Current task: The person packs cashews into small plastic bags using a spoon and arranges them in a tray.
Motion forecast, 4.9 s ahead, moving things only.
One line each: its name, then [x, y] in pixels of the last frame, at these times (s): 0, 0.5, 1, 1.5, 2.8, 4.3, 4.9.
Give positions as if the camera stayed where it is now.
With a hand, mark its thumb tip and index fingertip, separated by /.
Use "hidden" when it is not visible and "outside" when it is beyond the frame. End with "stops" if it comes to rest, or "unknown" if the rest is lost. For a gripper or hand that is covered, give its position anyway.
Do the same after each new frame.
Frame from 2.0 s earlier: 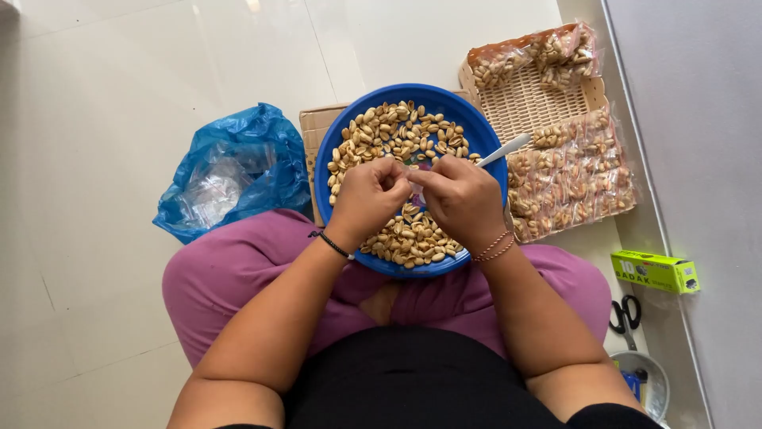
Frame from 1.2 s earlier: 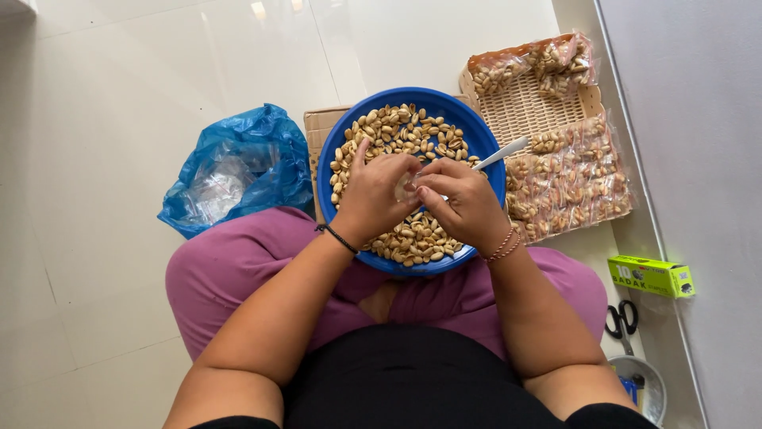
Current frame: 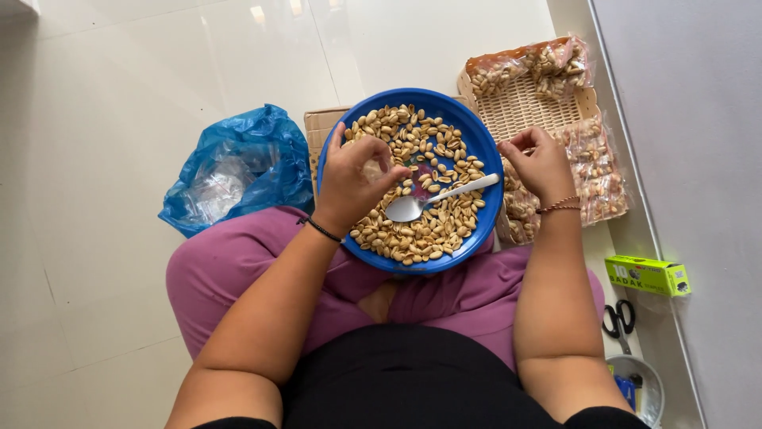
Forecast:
metal spoon: [441, 197] [442, 194] [444, 184] [475, 146] [480, 176] [457, 214] [456, 220]
small clear plastic bag: [374, 168] [369, 165] [364, 161] [363, 162] [397, 176] [404, 183] [408, 188]
left hand: [409, 169]/[386, 164] [404, 163]/[382, 159] [399, 157]/[378, 155] [397, 157]/[377, 156] [394, 167]/[393, 165] [427, 191]/[415, 179] [436, 214]/[428, 174]
right hand: [498, 146]/[513, 145] [490, 177]/[504, 172] [485, 149]/[490, 144] [512, 132]/[494, 141] [528, 140]/[505, 154] [488, 212]/[481, 207] [468, 208]/[462, 206]

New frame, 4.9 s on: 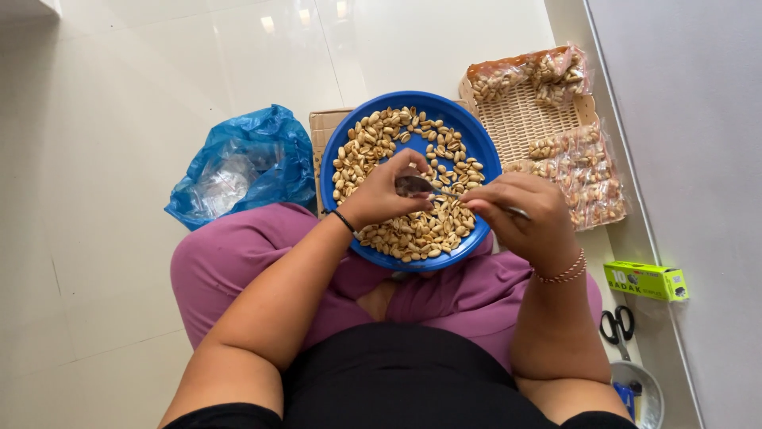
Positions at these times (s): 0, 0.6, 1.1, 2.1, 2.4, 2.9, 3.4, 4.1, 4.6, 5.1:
metal spoon: [450, 195] [515, 155] [428, 181] [459, 181] [445, 190] [439, 195] [474, 179] [491, 166] [482, 166] [482, 166]
small clear plastic bag: [408, 185] [400, 179] [394, 172] [408, 179] [410, 179] [407, 177] [404, 176] [392, 178] [389, 183] [414, 185]
left hand: [436, 210]/[429, 171] [430, 193]/[418, 173] [424, 175]/[404, 165] [415, 188]/[409, 168] [410, 193]/[414, 170] [415, 179]/[411, 171] [420, 183]/[410, 169] [396, 146]/[408, 156] [394, 151]/[406, 160] [440, 210]/[435, 155]
right hand: [466, 200]/[460, 198] [550, 134]/[534, 149] [453, 156]/[441, 170] [499, 164]/[483, 174] [469, 178]/[467, 182] [461, 190]/[457, 190] [524, 163]/[511, 176] [515, 143]/[511, 152] [565, 129]/[566, 139] [404, 199]/[405, 183]

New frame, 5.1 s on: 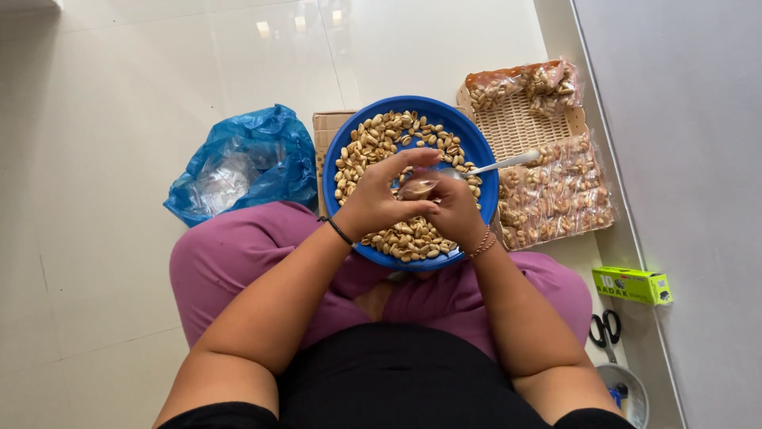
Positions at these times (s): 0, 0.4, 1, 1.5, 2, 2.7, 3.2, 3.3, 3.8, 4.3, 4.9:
metal spoon: [483, 169] [483, 169] [482, 171] [445, 141] [440, 136] [446, 173] [501, 169] [491, 168] [474, 178] [508, 165] [466, 195]
small clear plastic bag: [417, 187] [427, 179] [389, 162] [391, 170] [390, 162] [389, 157] [403, 171] [406, 174] [410, 177] [407, 180] [405, 181]
left hand: [442, 211]/[439, 157] [438, 195]/[436, 170] [415, 168]/[409, 156] [425, 178]/[413, 160] [419, 161]/[402, 163] [416, 154]/[401, 156] [420, 173]/[409, 165] [418, 178]/[411, 164] [422, 190]/[412, 167] [427, 189]/[414, 171] [427, 205]/[432, 163]
right hand: [406, 200]/[407, 185] [411, 186]/[421, 185] [519, 156]/[522, 165] [522, 137]/[523, 137] [449, 104]/[454, 96] [487, 147]/[478, 150] [573, 145]/[564, 150] [562, 145]/[552, 149] [525, 159]/[512, 164] [566, 154]/[549, 159] [496, 192]/[501, 186]

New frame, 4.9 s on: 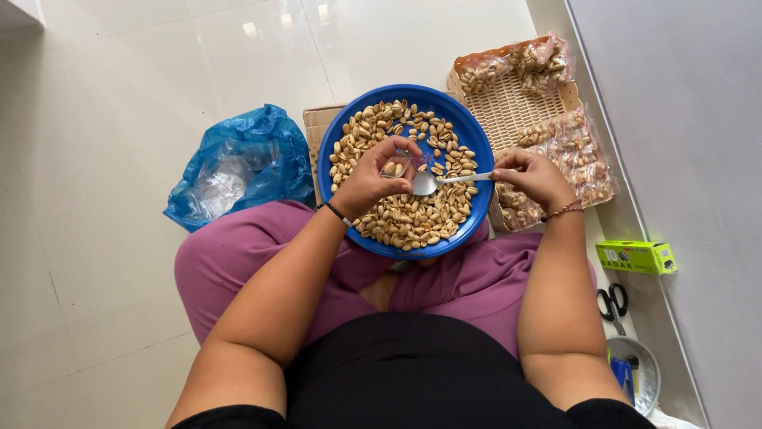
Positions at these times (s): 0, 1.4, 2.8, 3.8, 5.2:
small clear plastic bag: [396, 168] [516, 110] hidden hidden hidden
left hand: [420, 190]/[422, 148] [406, 151]/[402, 127] [267, 152]/[270, 154] [293, 154]/[291, 161] [251, 156]/[262, 131]
right hand: [491, 173]/[496, 166] [527, 107]/[529, 104] [475, 131]/[475, 129] [417, 158]/[411, 152] [385, 259]/[373, 258]

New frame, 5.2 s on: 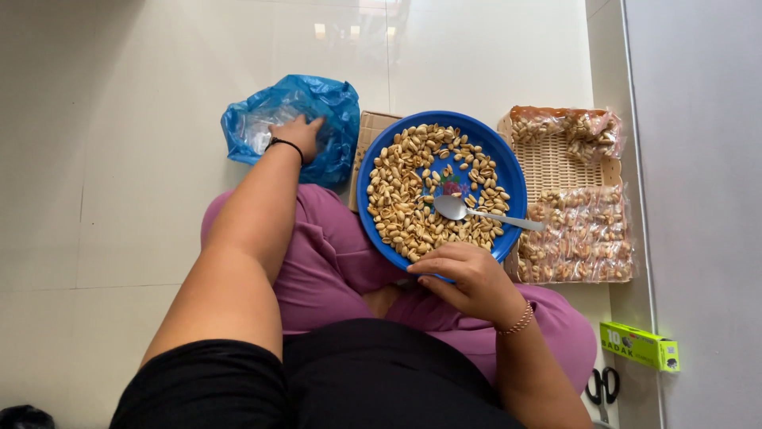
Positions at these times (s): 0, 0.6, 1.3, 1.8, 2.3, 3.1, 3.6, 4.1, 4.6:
small clear plastic bag: hidden hidden [318, 92] [464, 169] [453, 168] [453, 195] [456, 191] [452, 199] [440, 219]
left hand: [306, 141]/[322, 121] [308, 147]/[309, 152] [311, 98]/[309, 98] [469, 195]/[466, 196] [463, 193]/[458, 188] [453, 187]/[453, 193] [454, 191]/[449, 196] [448, 192]/[446, 190] [439, 203]/[446, 202]
right hand: [421, 273]/[410, 269] [416, 274]/[408, 267] [423, 263]/[416, 256] [478, 187]/[479, 186] [464, 188]/[461, 181] [452, 199]/[454, 193] [476, 190]/[465, 193] [467, 195]/[453, 189] [448, 209]/[448, 211]

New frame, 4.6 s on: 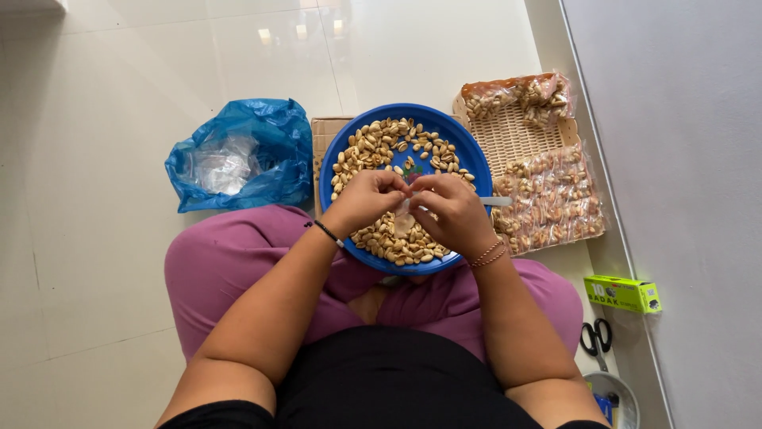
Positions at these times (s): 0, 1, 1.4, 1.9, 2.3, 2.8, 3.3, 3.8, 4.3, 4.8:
metal spoon: [486, 201] [486, 201] [486, 201] [486, 201] [486, 201] [475, 193] [546, 208] [504, 210] [538, 199] [562, 218]
small clear plastic bag: [405, 214] [404, 196] [398, 203] [398, 199] [397, 181] [391, 184] [373, 173] [386, 182] [381, 180] [393, 185]
left hand: [401, 198]/[408, 196] [394, 193]/[406, 180] [402, 216]/[422, 183] [405, 201]/[402, 192] [405, 187]/[392, 182] [407, 186]/[394, 181] [394, 169]/[377, 170] [404, 180]/[392, 183] [402, 177]/[389, 178] [400, 185]/[392, 182]
right hand: [410, 204]/[410, 206] [403, 215]/[405, 214] [400, 212]/[402, 211] [400, 215]/[392, 196] [496, 178]/[513, 149] [499, 178]/[503, 168] [517, 158]/[499, 177] [463, 164]/[453, 181] [517, 155]/[489, 165] [554, 157]/[512, 170]

